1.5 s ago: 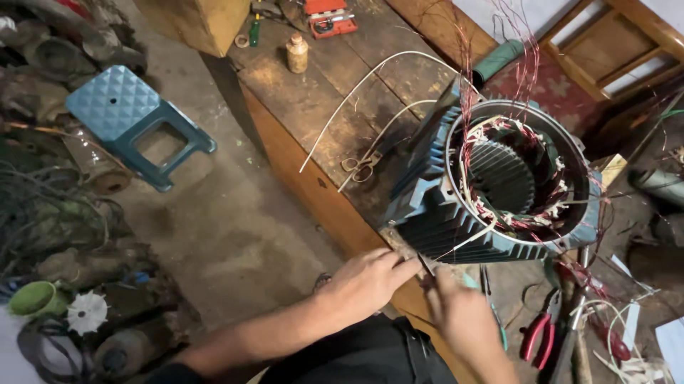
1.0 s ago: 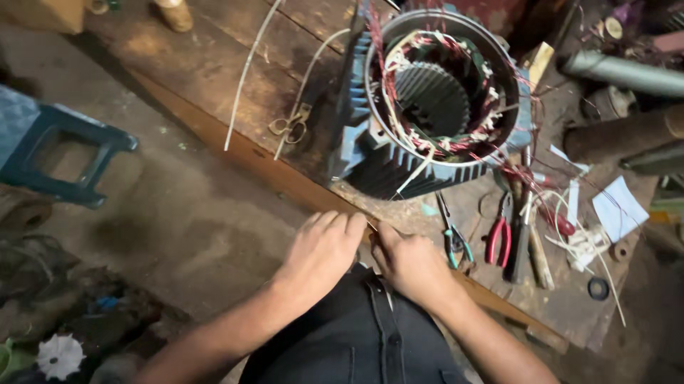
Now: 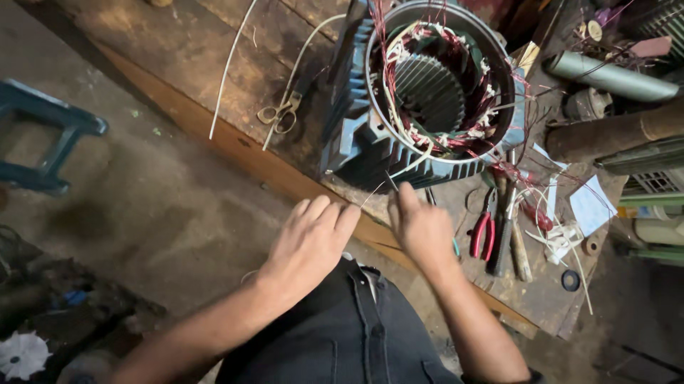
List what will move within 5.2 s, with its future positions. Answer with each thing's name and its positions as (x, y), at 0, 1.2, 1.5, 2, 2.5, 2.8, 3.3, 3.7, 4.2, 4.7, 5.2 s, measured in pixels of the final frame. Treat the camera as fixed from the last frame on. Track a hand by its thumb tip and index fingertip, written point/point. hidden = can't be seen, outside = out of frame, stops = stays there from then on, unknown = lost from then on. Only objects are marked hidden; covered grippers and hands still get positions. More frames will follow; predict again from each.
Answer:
small dark knife: (393, 185) (363, 219) (419, 184) (389, 183) (393, 197) (384, 183) (365, 208) (383, 184) (370, 215) (401, 206) (433, 196)
white-sleeved copper lead wire: (392, 176) (391, 182) (394, 174) (391, 180) (395, 183) (390, 179) (393, 183) (391, 179) (391, 183) (392, 182) (404, 186)
left hand: (338, 232)/(347, 216) (343, 227)/(348, 213) (351, 216)/(358, 204) (339, 237)/(352, 214) (352, 221)/(358, 211) (340, 238)/(350, 217) (355, 222)/(356, 212) (339, 226)/(353, 206) (356, 228)/(354, 221) (344, 240)/(353, 221) (403, 208)/(378, 193)
right hand: (387, 222)/(384, 210) (370, 223)/(377, 217) (403, 211)/(410, 203) (379, 218)/(386, 211) (385, 218)/(392, 217) (379, 212)/(389, 208) (370, 223)/(378, 214) (377, 211)/(389, 214) (374, 225)/(382, 213) (366, 224)/(377, 217) (428, 215)/(432, 214)

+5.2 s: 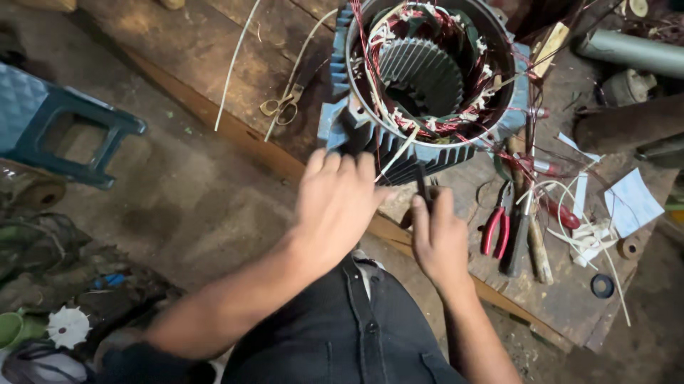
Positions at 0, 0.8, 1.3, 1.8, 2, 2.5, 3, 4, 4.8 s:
small dark knife: (421, 183) (357, 207) (428, 193) (440, 207) (434, 194) (365, 201) (361, 210) (382, 180) (381, 160)
white-sleeved copper lead wire: (384, 172) (380, 175) (390, 178) (409, 147) (391, 167) (385, 173) (383, 170) (383, 167) (386, 164)
left hand: (383, 194)/(357, 178) (342, 235)/(346, 218) (371, 242)/(354, 223) (408, 187)/(403, 167) (390, 193)/(379, 190) (363, 232)/(352, 230) (363, 221)/(355, 216) (348, 232)/(353, 208) (336, 234)/(349, 203)
right hand: (415, 203)/(420, 202) (372, 216)/(377, 205) (426, 212)/(425, 212) (444, 226)/(442, 214) (435, 216)/(435, 209) (377, 216)/(382, 206) (378, 221)/(381, 214) (382, 208)/(389, 201) (385, 196)/(395, 194)

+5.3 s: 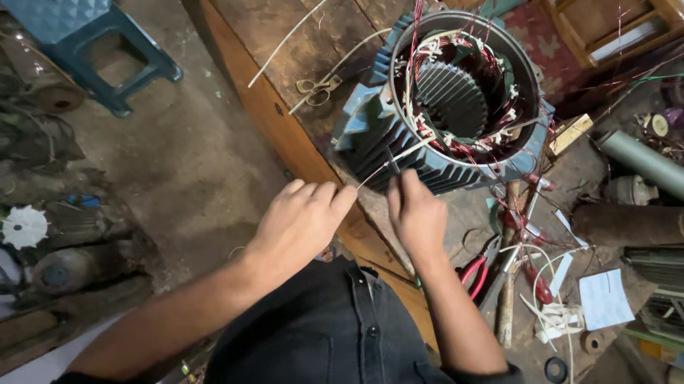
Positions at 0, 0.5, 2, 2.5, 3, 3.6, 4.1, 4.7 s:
small dark knife: (392, 163) (354, 183) (368, 188) (355, 197) (386, 164) (456, 179) (368, 190) (389, 168)
left hand: (331, 213)/(342, 193) (326, 206)/(344, 194) (327, 209)/(346, 191) (339, 206)/(341, 200) (325, 212)/(343, 199) (395, 183)/(372, 155) (335, 221)/(343, 205) (332, 232)/(337, 212)
right hand: (379, 195)/(388, 196) (381, 200)/(387, 194) (374, 203)/(380, 195) (364, 211)/(373, 205) (375, 197)/(386, 196) (434, 198)/(432, 203) (376, 206)/(387, 201) (376, 209)/(384, 204)

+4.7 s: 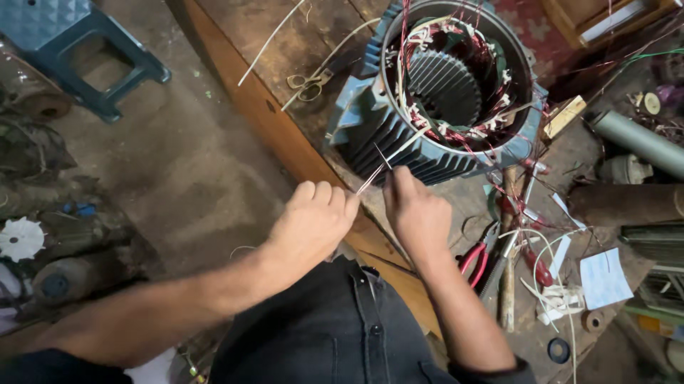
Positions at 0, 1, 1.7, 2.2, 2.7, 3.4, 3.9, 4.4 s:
small dark knife: (385, 159) (363, 183) (328, 217) (441, 234) (490, 199) (505, 198) (461, 240) (402, 313)
white-sleeved copper lead wire: (388, 160) (378, 149) (384, 137) (347, 52) stops
white-sleeved copper lead wire: (531, 103) (531, 103) (531, 103) (531, 103) (531, 103) (531, 103) (531, 103) (419, 146)
left hand: (331, 226)/(334, 206) (322, 213)/(322, 198) (300, 198)/(314, 193) (301, 153)/(297, 141) (353, 69)/(358, 71) (351, 91)/(349, 87) (348, 42)/(354, 46) (319, 129)/(310, 123)
right hand: (374, 200)/(381, 196) (364, 200)/(373, 195) (338, 225)/(351, 224) (430, 226)/(451, 215) (482, 183)/(483, 174) (491, 189)/(487, 196) (445, 223)/(447, 222) (391, 308)/(395, 295)

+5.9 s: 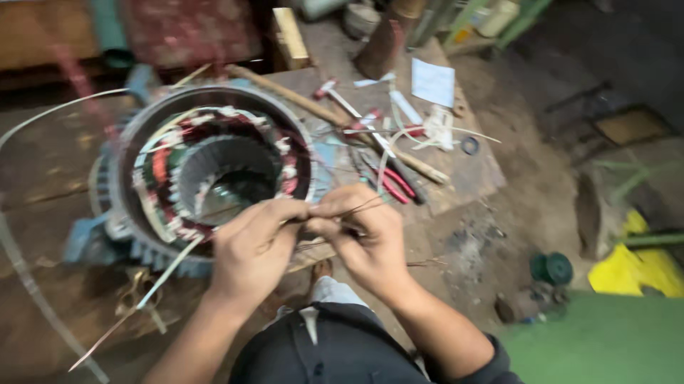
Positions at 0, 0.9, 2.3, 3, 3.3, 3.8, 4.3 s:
small dark knife: (351, 227) (376, 217) (286, 245) (291, 293) (284, 277) (287, 283) (297, 238)
white-sleeved copper lead wire: (305, 217) (278, 194) (285, 277) (274, 283) (278, 280) (284, 289) (282, 275)
left hand: (295, 218)/(303, 206) (286, 207)/(286, 194) (276, 315)/(279, 310) (285, 309)/(281, 313) (281, 329)/(270, 297) (282, 346)/(271, 315) (274, 312)/(269, 290)
right hand: (315, 223)/(319, 206) (328, 208)/(333, 197) (320, 263)/(310, 254) (313, 285)/(305, 272) (322, 265)/(284, 253) (316, 280)/(283, 265) (321, 260)/(299, 235)

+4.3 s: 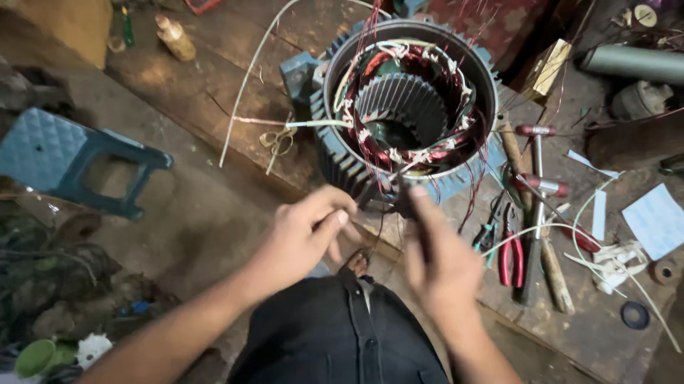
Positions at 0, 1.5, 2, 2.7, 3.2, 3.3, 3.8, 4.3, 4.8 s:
small dark knife: (405, 197) (347, 214) (372, 209) (381, 192) (361, 220) (407, 197) (389, 190) (369, 206) (355, 220)
white-sleeved copper lead wire: (385, 181) (382, 185) (378, 185) (383, 184) (383, 182) (380, 167) (384, 183) stops
left hand: (339, 224)/(350, 210) (332, 238)/(338, 228) (326, 238)/(337, 226) (328, 237)/(341, 226) (341, 233)/(349, 223) (338, 229)/(349, 217) (331, 241)/(342, 225) (338, 235)/(351, 219) (348, 233)/(346, 226)
right hand: (403, 233)/(410, 195) (374, 250)/(368, 209) (379, 242)/(378, 197) (387, 238)/(385, 194) (379, 242)/(378, 204) (400, 234)/(406, 196) (385, 242)/(382, 200) (390, 238)/(390, 196) (385, 244)/(380, 205)

